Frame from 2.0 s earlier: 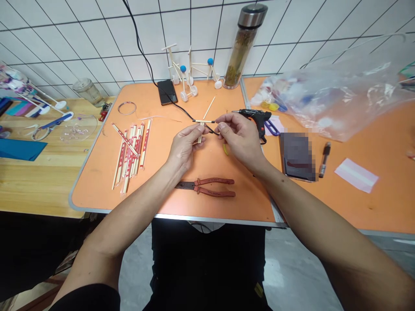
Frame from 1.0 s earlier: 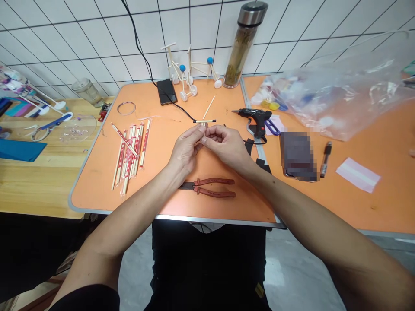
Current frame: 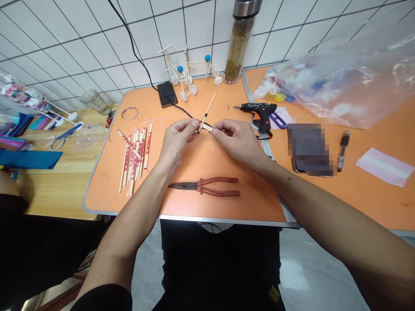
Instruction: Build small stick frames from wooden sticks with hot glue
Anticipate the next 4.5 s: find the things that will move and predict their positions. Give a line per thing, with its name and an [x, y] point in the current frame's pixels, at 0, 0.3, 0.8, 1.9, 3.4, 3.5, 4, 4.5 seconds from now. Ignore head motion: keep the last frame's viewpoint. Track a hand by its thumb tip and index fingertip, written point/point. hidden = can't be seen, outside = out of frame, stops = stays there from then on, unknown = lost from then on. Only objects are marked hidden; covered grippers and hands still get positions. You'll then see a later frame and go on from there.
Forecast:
left hand: [203, 118]/[200, 124] [206, 122]/[201, 128] [210, 125]/[203, 132] [211, 131]/[203, 135] [207, 127]/[201, 129] [205, 125]/[201, 129] [209, 129]/[204, 133] [210, 130]/[204, 135]

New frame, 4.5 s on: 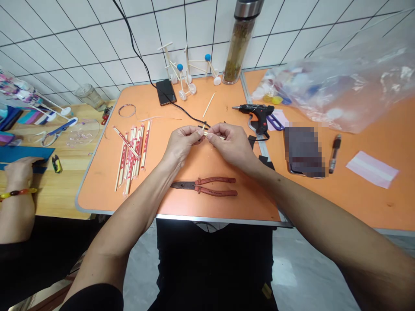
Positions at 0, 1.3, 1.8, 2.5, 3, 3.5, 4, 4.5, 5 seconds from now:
T-shaped wooden stick frame with black tips: [206, 131] [205, 132] [202, 133] [203, 135] [202, 137] [201, 139] [200, 136] [208, 118] [233, 94]
left hand: [209, 130]/[203, 134] [210, 131]/[202, 134] [201, 130]/[198, 133] [205, 130]/[201, 135] [204, 133]/[199, 135] [204, 135]/[199, 138] [198, 135]/[198, 139] [199, 117]/[193, 118] [209, 129]/[202, 131]
right hand: [207, 136]/[207, 138] [202, 134]/[206, 138] [204, 132]/[208, 139] [199, 135]/[207, 143] [197, 138]/[205, 144] [196, 138]/[206, 145] [197, 137]/[203, 143] [205, 124]/[207, 128] [228, 100]/[225, 102]

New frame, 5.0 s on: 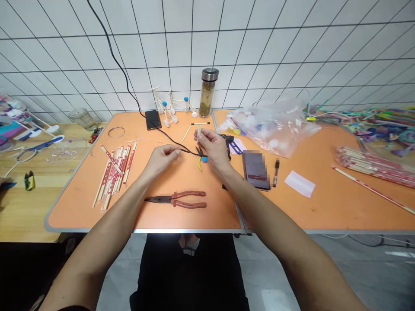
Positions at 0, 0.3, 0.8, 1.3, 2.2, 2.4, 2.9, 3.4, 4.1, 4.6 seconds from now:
T-shaped wooden stick frame with black tips: [200, 128] [194, 131] [184, 139] [177, 140] [182, 147] [182, 150] [181, 154] stops
left hand: [184, 151]/[180, 152] [188, 147]/[183, 146] [191, 148]/[187, 150] [183, 147]/[180, 149] [175, 146]/[177, 147] [176, 145]/[176, 149] [186, 152]/[178, 156] [188, 155]/[179, 158] stops
right hand: [195, 132]/[196, 133] [191, 136]/[191, 135] [182, 146]/[184, 145] [187, 144]/[186, 142] [181, 151]/[182, 154] [180, 153]/[184, 158] [180, 155]/[184, 161] [182, 156]/[183, 162] stops

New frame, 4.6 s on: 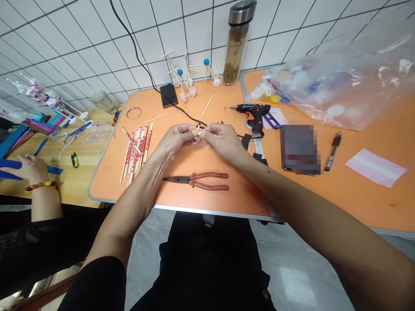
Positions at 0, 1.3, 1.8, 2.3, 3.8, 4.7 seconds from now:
T-shaped wooden stick frame with black tips: [199, 132] [200, 132] [200, 133] [196, 134] [165, 116] [168, 117]
left hand: [204, 132]/[197, 135] [204, 131]/[197, 136] [205, 133]/[198, 136] [190, 131]/[188, 133] [170, 123]/[170, 125] [172, 125]/[172, 126]
right hand: [202, 133]/[203, 140] [202, 134]/[204, 141] [200, 134]/[204, 141] [202, 129]/[204, 137] [203, 138]/[201, 136] [200, 144]/[196, 144]

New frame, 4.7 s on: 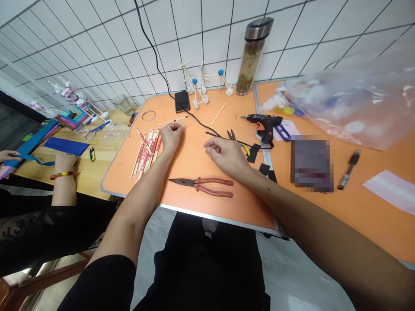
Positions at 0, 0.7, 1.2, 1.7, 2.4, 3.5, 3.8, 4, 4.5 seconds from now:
T-shaped wooden stick frame with black tips: [180, 122] [179, 121] [188, 121] [201, 125] [208, 129] stops
left hand: [182, 129]/[182, 130] [183, 129]/[181, 130] [190, 129]/[190, 130] [205, 133]/[203, 134] [214, 138]/[210, 139] [213, 134]/[208, 137] [214, 134]/[210, 136] stops
right hand: [208, 149]/[204, 149] [207, 152]/[203, 153] [209, 152]/[205, 153] [213, 145]/[210, 144] [208, 142]/[213, 138] [205, 145]/[210, 149] [204, 146]/[209, 149] [205, 144]/[210, 148] [204, 139]/[208, 146]

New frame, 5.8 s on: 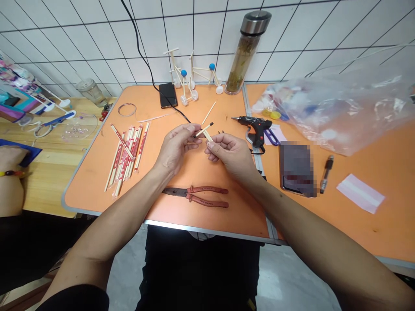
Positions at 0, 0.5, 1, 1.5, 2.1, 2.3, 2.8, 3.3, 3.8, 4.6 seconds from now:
T-shaped wooden stick frame with black tips: [207, 134] [208, 133] [211, 135] [218, 143] [218, 143] [218, 144] [219, 143] [219, 143] [219, 143] [209, 137]
left hand: [199, 125]/[199, 129] [199, 127]/[196, 134] [204, 134]/[199, 140] [209, 134]/[205, 144] [212, 137]/[205, 145] [213, 137]/[206, 145] [210, 131]/[205, 135] [209, 141]/[209, 145] [215, 143]/[211, 142] [208, 133]/[204, 140]
right hand: [205, 141]/[208, 146] [205, 141]/[209, 145] [206, 141]/[209, 142] [212, 135]/[214, 138] [212, 134]/[214, 139] [212, 134]/[214, 139] [214, 132]/[216, 137] [215, 133]/[215, 138] [214, 133]/[215, 138] [204, 141]/[208, 145]

